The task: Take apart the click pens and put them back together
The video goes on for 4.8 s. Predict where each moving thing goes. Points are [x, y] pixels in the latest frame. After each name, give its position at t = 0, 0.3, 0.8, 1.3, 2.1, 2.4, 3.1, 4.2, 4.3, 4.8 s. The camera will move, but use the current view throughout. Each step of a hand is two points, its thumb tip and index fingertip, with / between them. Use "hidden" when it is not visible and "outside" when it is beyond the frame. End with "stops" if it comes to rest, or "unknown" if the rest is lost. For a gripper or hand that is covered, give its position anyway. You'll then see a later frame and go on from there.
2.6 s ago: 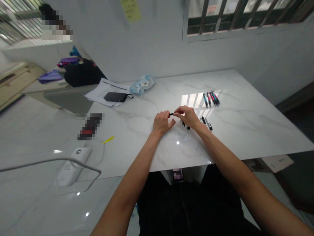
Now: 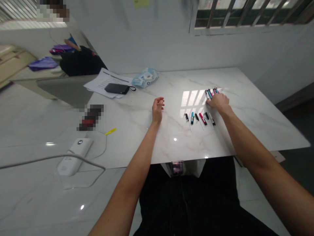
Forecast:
black pen grip section: [187, 117] [187, 117] [186, 116] [180, 108] [171, 107] [173, 108] stops
left hand: [162, 100]/[163, 99] [162, 101]/[163, 100] [165, 103]/[165, 100] [182, 111]/[178, 107] [176, 106]/[175, 104] [178, 108]/[175, 108] stops

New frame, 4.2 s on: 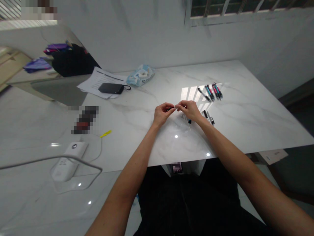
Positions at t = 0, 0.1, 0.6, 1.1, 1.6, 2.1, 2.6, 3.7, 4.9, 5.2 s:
black pen grip section: [170, 109] [170, 109] [170, 109] [170, 109] [170, 109] [166, 102] [171, 104] [171, 104] [174, 119] [174, 118]
blue click pen barrel: [190, 121] [190, 121] [190, 121] [190, 121] [190, 121] [190, 121] [189, 116] [172, 113] [175, 112] [176, 112]
left hand: [176, 108]/[174, 107] [176, 108]/[174, 107] [176, 108]/[174, 107] [177, 109]/[174, 108] [177, 109]/[174, 108] [172, 104]/[171, 103] [175, 107]/[175, 106] [176, 108]/[176, 106] [181, 114]/[180, 112] [181, 113]/[180, 110]
right hand: [174, 105]/[176, 110] [174, 105]/[176, 110] [176, 107]/[176, 110] [178, 109]/[177, 110] [176, 108]/[178, 110] [182, 111]/[180, 106] [189, 123]/[183, 108] [184, 117]/[183, 117] [181, 108]/[180, 108] [189, 120]/[193, 120]

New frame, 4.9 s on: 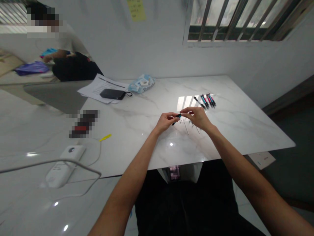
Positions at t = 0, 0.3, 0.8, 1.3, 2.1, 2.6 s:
blue click pen barrel: [178, 116] [178, 115] [179, 116] [177, 114] [177, 115] [173, 111]
thin ink refill: [186, 127] [186, 127] [186, 125] [184, 123] [185, 104] hidden
left hand: [181, 119]/[180, 117] [181, 118]/[180, 116] [182, 119]/[181, 117] [180, 117]/[178, 115] [180, 118]/[179, 116] [176, 113]/[175, 110]
right hand: [181, 114]/[180, 113] [188, 125]/[192, 126] [188, 127]/[191, 125] [189, 124]/[189, 123] [182, 107]/[184, 105] [185, 121]/[177, 121]

